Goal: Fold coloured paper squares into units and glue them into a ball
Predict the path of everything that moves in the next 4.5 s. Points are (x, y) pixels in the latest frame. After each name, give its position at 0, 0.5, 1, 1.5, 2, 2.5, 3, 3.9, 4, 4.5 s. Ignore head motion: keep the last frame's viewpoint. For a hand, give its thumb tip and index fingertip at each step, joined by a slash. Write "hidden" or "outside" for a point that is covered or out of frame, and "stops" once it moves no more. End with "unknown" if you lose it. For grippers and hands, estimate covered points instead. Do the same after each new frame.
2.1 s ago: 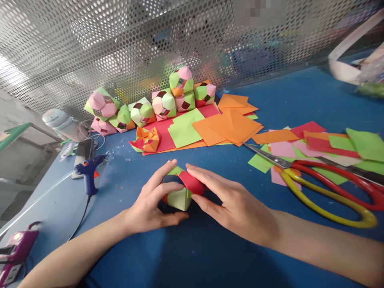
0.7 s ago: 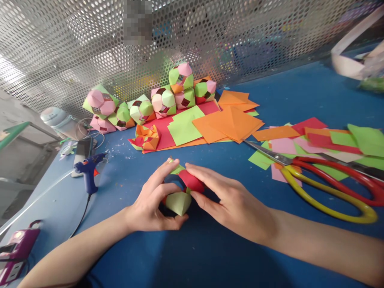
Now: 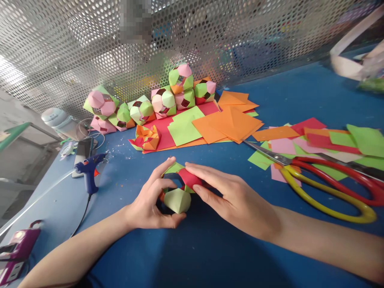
origami half-ball with pale green, lime, red and orange units: (179, 187) (179, 188) (178, 189) (178, 189) (179, 189) (177, 179) (179, 183) (181, 185) (181, 186) (176, 183)
left hand: (184, 218)/(179, 191) (183, 217)/(178, 194) (183, 220)/(178, 195) (183, 221)/(180, 193) (182, 227)/(182, 191) (173, 204)/(179, 174) (180, 204)/(179, 176) (187, 219)/(184, 189) (187, 220)/(184, 188) (183, 219)/(170, 164)
right hand: (198, 185)/(183, 168) (195, 185)/(180, 171) (194, 188)/(177, 175) (195, 187)/(180, 173) (196, 187)/(181, 174) (200, 191)/(185, 174) (193, 200)/(187, 167) (195, 199)/(182, 182) (194, 199)/(181, 181) (191, 199)/(185, 162)

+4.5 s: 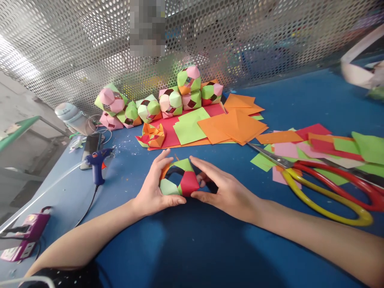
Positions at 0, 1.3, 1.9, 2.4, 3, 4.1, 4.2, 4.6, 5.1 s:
origami half-ball with pale green, lime, red and orange units: (180, 178) (182, 187) (179, 187) (180, 188) (184, 176) (186, 173) stops
left hand: (186, 210)/(175, 160) (177, 186)/(175, 170) (176, 195)/(173, 165) (182, 202)/(178, 168) (184, 193)/(178, 162) (177, 182)/(176, 159) (179, 183)/(178, 159) (177, 184)/(176, 159) (180, 192)/(178, 161)
right hand: (194, 193)/(189, 159) (195, 204)/(185, 168) (196, 207)/(187, 172) (196, 208)/(188, 173) (196, 187)/(193, 160) (199, 177)/(195, 156) (199, 178)/(195, 157) (199, 179)/(194, 157) (201, 183)/(193, 158)

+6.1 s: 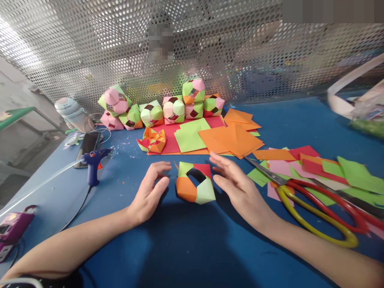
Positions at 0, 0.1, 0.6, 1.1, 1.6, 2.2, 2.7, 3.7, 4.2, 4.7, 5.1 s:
origami half-ball with pale green, lime, red and orange units: (195, 183) (195, 183) (195, 183) (196, 187) (196, 187) (196, 187) (196, 187) (197, 187) (192, 184) (224, 175) (221, 176)
origami half-ball with lime, red and orange units: (152, 141) (152, 141) (152, 141) (152, 141) (149, 142) (153, 145) (146, 150) (151, 159) (154, 165) (163, 178) (165, 185)
left hand: (167, 179)/(173, 169) (175, 184)/(176, 163) (186, 198)/(188, 167) (175, 179)/(175, 157) (159, 154)/(137, 136) (149, 152)/(139, 134) (127, 143)/(135, 136) (142, 148)/(148, 136) (151, 157)/(156, 143) (161, 178)/(164, 150) (163, 184)/(168, 155)
right hand: (214, 175)/(211, 155) (207, 182)/(207, 156) (193, 203)/(196, 160) (194, 212)/(193, 159) (198, 170)/(195, 145) (159, 135)/(159, 133) (158, 147)/(153, 147) (194, 216)/(181, 171) (186, 202)/(176, 175) (219, 198)/(220, 156) (218, 202)/(217, 160)

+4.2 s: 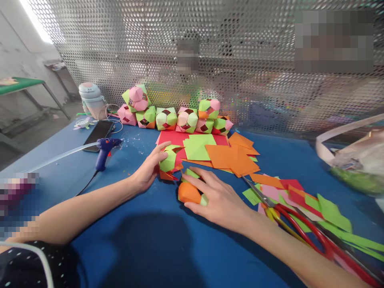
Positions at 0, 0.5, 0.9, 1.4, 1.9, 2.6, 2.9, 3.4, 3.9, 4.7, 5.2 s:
origami half-ball with pale green, lime, red and orange units: (193, 189) (228, 184) (225, 185) (221, 188) (224, 194) (233, 209) (237, 211) (232, 206) (223, 200) (221, 202) (221, 205)
origami half-ball with lime, red and orange units: (170, 162) (181, 173) (183, 179) (183, 179) (190, 185) (196, 196) (195, 197) (196, 194) stops
left hand: (168, 154)/(172, 143) (178, 173)/(182, 150) (180, 178)/(185, 155) (178, 177)/(184, 154) (187, 197)/(190, 162) (193, 218)/(198, 172) (193, 223)/(200, 173) (197, 215)/(200, 172) (198, 209)/(198, 170) (199, 212)/(199, 171) (195, 221)/(198, 169)
right hand: (189, 202)/(183, 176) (226, 200)/(235, 164) (224, 203)/(231, 168) (221, 206)/(226, 170) (230, 213)/(227, 176) (241, 235)/(235, 189) (242, 238)/(235, 192) (238, 223)/(230, 183) (227, 217)/(227, 180) (223, 222)/(221, 182) (224, 229)/(222, 186)

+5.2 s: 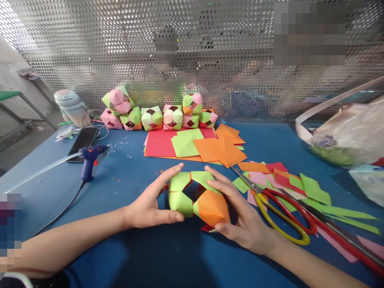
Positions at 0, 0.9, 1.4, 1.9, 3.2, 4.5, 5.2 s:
origami half-ball with pale green, lime, red and orange units: (211, 200) (206, 189) (207, 189) (204, 189) (201, 190) (205, 185) (204, 185)
origami half-ball with lime, red and orange units: (181, 194) (180, 186) stops
left hand: (183, 223)/(183, 169) (175, 173)/(178, 166) (185, 197)/(176, 163) (183, 189)/(180, 163) (181, 192)/(184, 167) (187, 199)/(179, 163) (188, 199)/(177, 164)
right hand: (213, 226)/(207, 182) (217, 187)/(206, 165) (216, 187)/(207, 163) (210, 193)/(203, 167) (203, 199)/(202, 168) (207, 203)/(202, 166) (204, 199)/(201, 167)

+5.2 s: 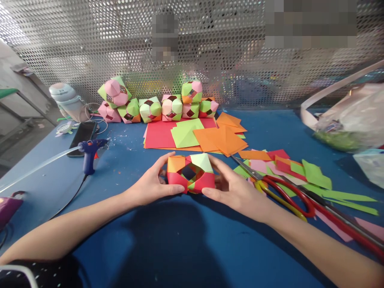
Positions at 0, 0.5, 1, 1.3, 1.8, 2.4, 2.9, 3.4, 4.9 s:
origami half-ball with pale green, lime, red and orange units: (203, 174) (201, 173) (201, 180) (199, 184) (200, 187) (197, 191) (204, 195) (203, 197) (207, 183)
origami half-ball with lime, red and orange units: (178, 174) (178, 174) (178, 179) (177, 182) (176, 184) (175, 186) (180, 192) (180, 192) (186, 186)
left hand: (186, 187)/(176, 154) (186, 192)/(176, 154) (181, 181)/(176, 157) (180, 176)/(174, 155) (178, 172)/(175, 154) (178, 181)/(180, 161) (173, 236)/(186, 174) (176, 236)/(189, 176) (172, 163)/(173, 155)
right hand: (203, 187)/(199, 156) (200, 189)/(202, 156) (200, 189)/(201, 157) (201, 182)/(199, 156) (202, 189)/(198, 155) (193, 221)/(194, 171) (199, 222)/(199, 185) (198, 228)/(201, 186) (212, 163)/(202, 159)

